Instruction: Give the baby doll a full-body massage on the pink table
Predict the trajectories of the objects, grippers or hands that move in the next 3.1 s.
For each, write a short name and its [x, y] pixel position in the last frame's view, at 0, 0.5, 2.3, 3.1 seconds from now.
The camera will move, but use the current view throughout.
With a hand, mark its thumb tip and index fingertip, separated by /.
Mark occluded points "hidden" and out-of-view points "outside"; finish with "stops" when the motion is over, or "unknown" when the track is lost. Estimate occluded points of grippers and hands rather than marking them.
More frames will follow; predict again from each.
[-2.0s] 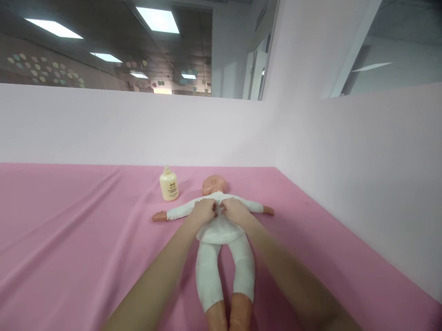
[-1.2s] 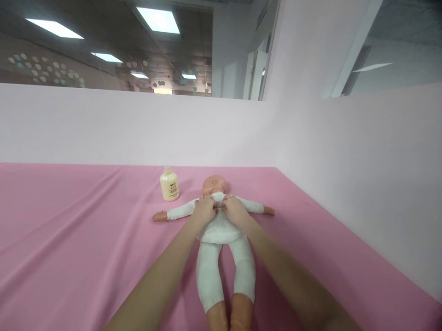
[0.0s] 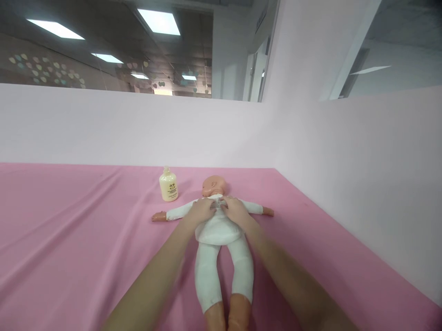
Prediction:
left hand: [215, 211]/[216, 207] [214, 239]/[215, 232] [208, 218]/[213, 212] [209, 211]/[211, 210]
right hand: [223, 206]/[220, 201] [227, 236]/[224, 226] [232, 213]/[225, 210] [230, 206]/[225, 208]

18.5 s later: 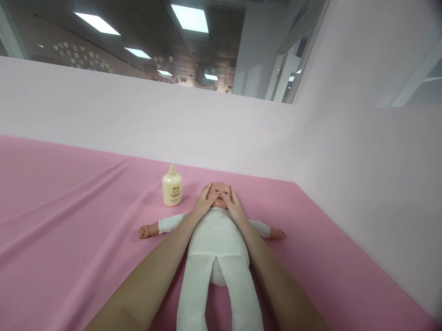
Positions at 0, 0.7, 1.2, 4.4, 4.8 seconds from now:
left hand: [217, 193]/[213, 181] [217, 193]/[213, 182] [217, 193]/[213, 182] [208, 188]/[211, 188] [212, 188]/[213, 187]

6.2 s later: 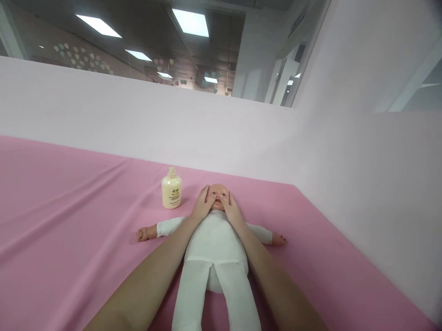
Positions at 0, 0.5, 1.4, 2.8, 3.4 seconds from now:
left hand: [214, 195]/[210, 184] [217, 195]/[211, 183] [208, 190]/[210, 185] [212, 192]/[211, 187] [207, 190]/[210, 188]
right hand: [221, 195]/[230, 190] [220, 194]/[228, 189] [231, 195]/[228, 190] [230, 194]/[223, 195] [228, 195]/[223, 194]

